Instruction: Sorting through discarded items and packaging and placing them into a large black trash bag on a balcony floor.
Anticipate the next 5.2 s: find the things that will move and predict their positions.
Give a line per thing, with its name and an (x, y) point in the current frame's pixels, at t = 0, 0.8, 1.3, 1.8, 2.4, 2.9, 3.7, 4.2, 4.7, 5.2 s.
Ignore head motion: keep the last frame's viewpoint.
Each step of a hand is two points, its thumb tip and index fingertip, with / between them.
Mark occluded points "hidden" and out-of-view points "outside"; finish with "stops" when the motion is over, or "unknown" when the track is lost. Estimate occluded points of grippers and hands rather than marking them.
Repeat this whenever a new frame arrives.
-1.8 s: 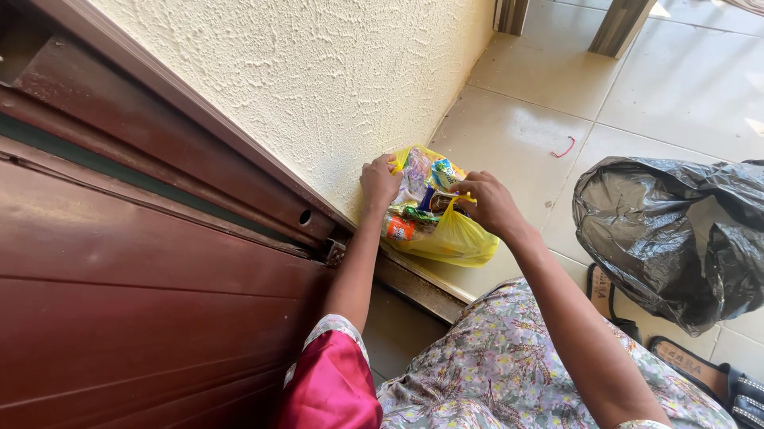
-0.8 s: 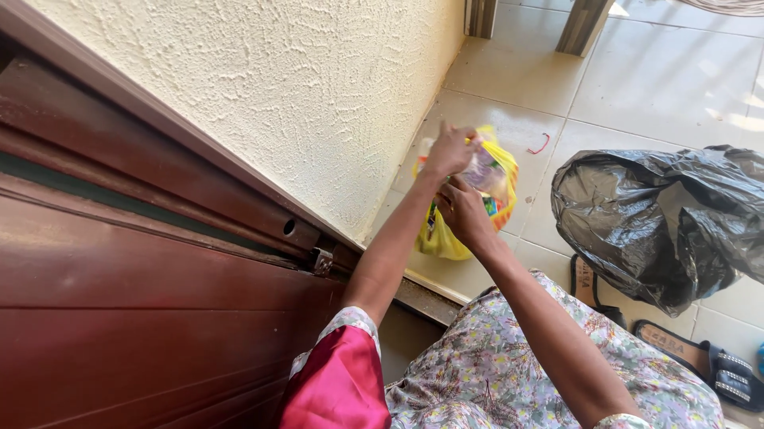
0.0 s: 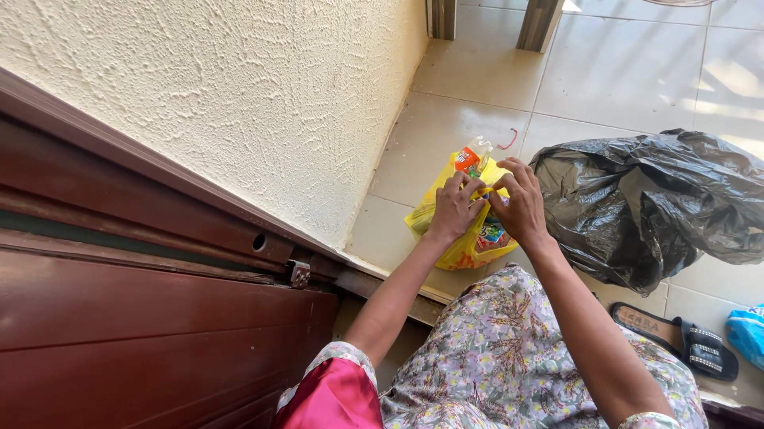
yellow plastic bag of rubbish: (466, 217) (466, 218) (462, 218) (464, 214) (465, 214) (467, 214) (495, 199) (645, 171) (722, 182) (715, 236)
large black trash bag: (639, 205) (639, 205) (639, 205) (639, 205) (639, 205) (705, 200) (744, 241) outside outside outside
left hand: (485, 204)/(483, 186) (475, 218)/(482, 209) (479, 204)/(479, 201) (479, 197)/(480, 193) (481, 199)/(477, 197) (471, 200)/(472, 197) (497, 156)/(492, 152) (644, 77)/(638, 75) outside (753, 173)/(747, 165)
right hand: (493, 190)/(499, 186) (482, 188)/(476, 177) (478, 184)/(478, 179) (489, 183)/(489, 179) (499, 204)/(490, 196) (536, 200)/(539, 189) (753, 286)/(742, 276) outside outside/(751, 291) outside

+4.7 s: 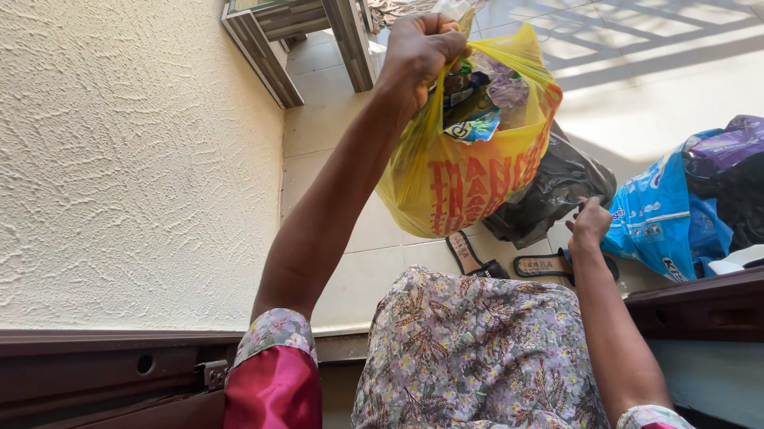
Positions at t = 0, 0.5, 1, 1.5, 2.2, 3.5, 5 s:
yellow plastic bag of rubbish: (470, 133) (515, 170) (541, 177) (569, 144) (571, 127) (579, 125) (641, 135)
large black trash bag: (559, 188) (586, 156) (577, 118) (574, 142) (561, 136) (569, 142) (564, 144)
left hand: (464, 38)/(457, 39) (509, 117)/(502, 113) (558, 102)/(550, 100) (554, 77)/(546, 72) (558, 68)/(544, 64) (592, 161)/(586, 151) (545, 121)/(552, 121)
right hand: (592, 198)/(577, 197) (604, 165)/(614, 146) (611, 150)/(602, 137) (589, 214)/(620, 207) (566, 210)/(566, 206) (638, 159)/(634, 159) (560, 184)/(553, 189)

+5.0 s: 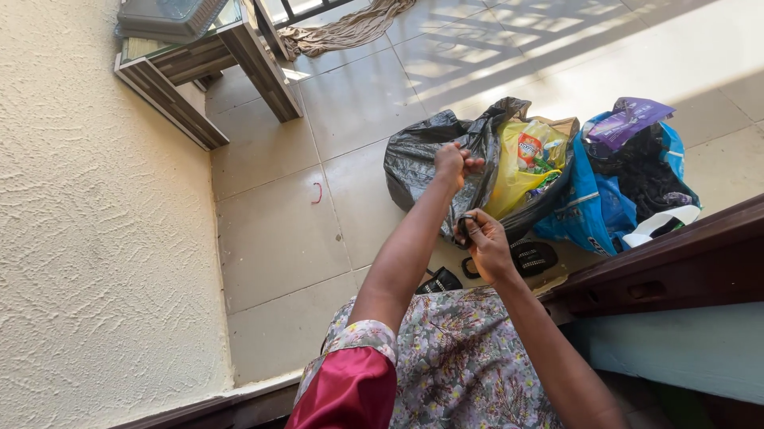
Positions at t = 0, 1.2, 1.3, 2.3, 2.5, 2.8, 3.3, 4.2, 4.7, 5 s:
yellow plastic bag of rubbish: (525, 162) (491, 199) (495, 198) (477, 191) (460, 161) (406, 144) (453, 182) (459, 113) (495, 99) (532, 78)
large black trash bag: (472, 169) (455, 188) (455, 188) (457, 183) (458, 143) (441, 146) (450, 177) (491, 152) (507, 141) (511, 114)
left hand: (455, 145)/(462, 144) (347, 129)/(357, 130) (348, 129)/(357, 129) (324, 123)/(333, 122) (285, 84)/(293, 84) (258, 85)/(268, 80) (311, 98)/(320, 94) (355, 65)/(369, 89) (363, 10)/(378, 47) outside
right hand: (467, 216)/(462, 222) (562, 214)/(588, 212) (572, 227)/(600, 224) (583, 166)/(575, 174) (641, 108)/(625, 109) (621, 73)/(607, 74) (583, 139)/(572, 144) (700, 114)/(680, 123) (748, 117)/(720, 135) outside/(761, 73)

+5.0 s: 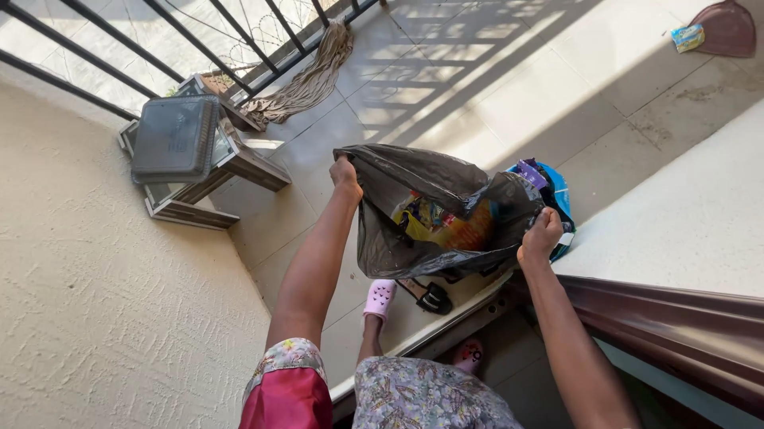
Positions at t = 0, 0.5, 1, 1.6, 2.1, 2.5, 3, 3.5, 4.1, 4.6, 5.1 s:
yellow plastic bag of rubbish: (442, 222) (418, 192) (410, 206) (410, 200) (415, 210) (407, 201) (407, 201) hidden hidden hidden hidden
large black trash bag: (439, 212) (436, 194) (434, 215) (425, 206) (419, 214) (419, 228) (412, 211) stops
blue plastic packaging bag: (549, 200) (549, 200) (549, 200) (549, 200) (549, 200) (549, 200) (549, 200) (527, 209) (529, 207) (525, 204) (522, 200)
purple plastic packet: (530, 175) (530, 175) (530, 175) (530, 175) (530, 175) (530, 175) (530, 175) (530, 175) (513, 159) (514, 191) (511, 185)
left hand: (340, 149)/(346, 159) (358, 107)/(366, 116) (384, 114)/(388, 131) (372, 129)/(375, 136) (377, 138)/(337, 135) (455, 207)/(463, 184) (471, 187)/(484, 175) (490, 211)/(507, 203) (495, 177)/(497, 161) (498, 219)/(503, 206) (508, 195)/(506, 192)
right hand: (546, 206)/(536, 212) (526, 230)/(517, 232) (512, 262)/(518, 264) (513, 189)/(514, 190) (486, 259)/(500, 245) (504, 256)/(514, 247) (515, 248)/(523, 240) (512, 251)/(526, 251) (521, 251)/(524, 251) (526, 243)/(541, 239) (525, 237)/(526, 234)

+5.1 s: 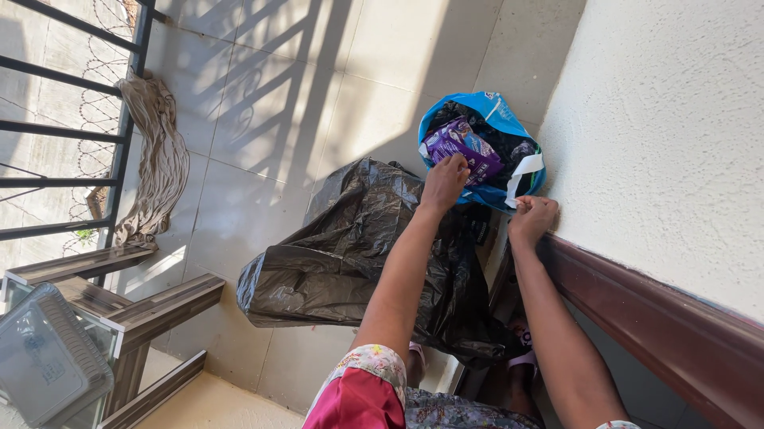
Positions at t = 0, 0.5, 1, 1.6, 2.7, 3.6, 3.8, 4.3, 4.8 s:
blue plastic packaging bag: (483, 150) (491, 150) (496, 148) (491, 150) (230, 341) (281, 391) (289, 357) (306, 321) (294, 336)
purple plastic packet: (463, 149) (484, 143) (484, 143) (477, 139) (103, 339) (234, 395) (246, 365) (312, 323) (279, 357)
left hand: (469, 171)/(464, 166) (437, 143)/(411, 141) (433, 149)/(431, 140) (418, 161)/(421, 151) outside outside (255, 411)/(250, 408) (300, 375)/(292, 368) (295, 385)/(279, 382)
right hand: (520, 204)/(519, 201) (521, 199)/(524, 199) (525, 196)/(528, 191) (541, 189)/(541, 182) (373, 336)/(354, 336) (316, 360)/(310, 357) (322, 336)/(314, 327) (353, 320)/(347, 317) (298, 366)/(275, 343)

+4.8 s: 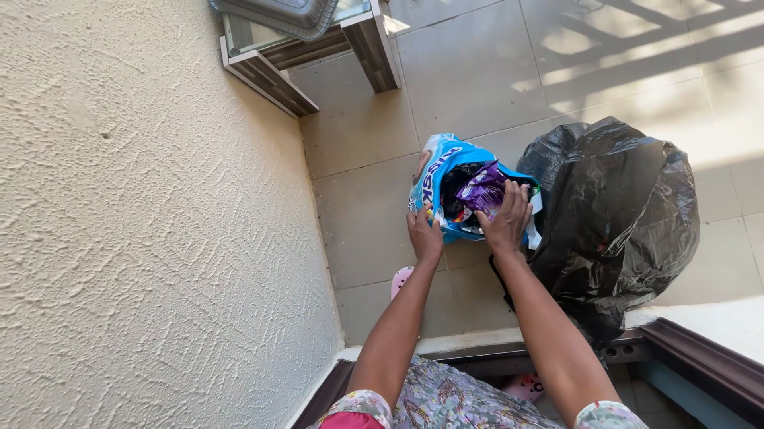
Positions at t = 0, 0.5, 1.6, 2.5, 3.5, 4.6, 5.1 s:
large black trash bag: (609, 220) (609, 220) (622, 224) (659, 218) (645, 209) (653, 228) (631, 218)
purple plastic packet: (483, 191) (501, 188) (581, 234) hidden hidden hidden hidden
small light blue wrapper: hidden hidden hidden hidden (463, 156) (589, 238) (589, 238)
left hand: (437, 221)/(429, 204) (524, 290)/(490, 259) (536, 254)/(532, 247) (543, 248)/(537, 243) (503, 245)/(498, 241) (525, 256)/(543, 249) (453, 199)/(439, 177)
right hand: (478, 214)/(507, 180) (518, 210)/(520, 207) (590, 246)/(597, 248) (644, 207)/(655, 191) (447, 179)/(468, 163) (556, 309)/(548, 310) (468, 235)/(499, 232)

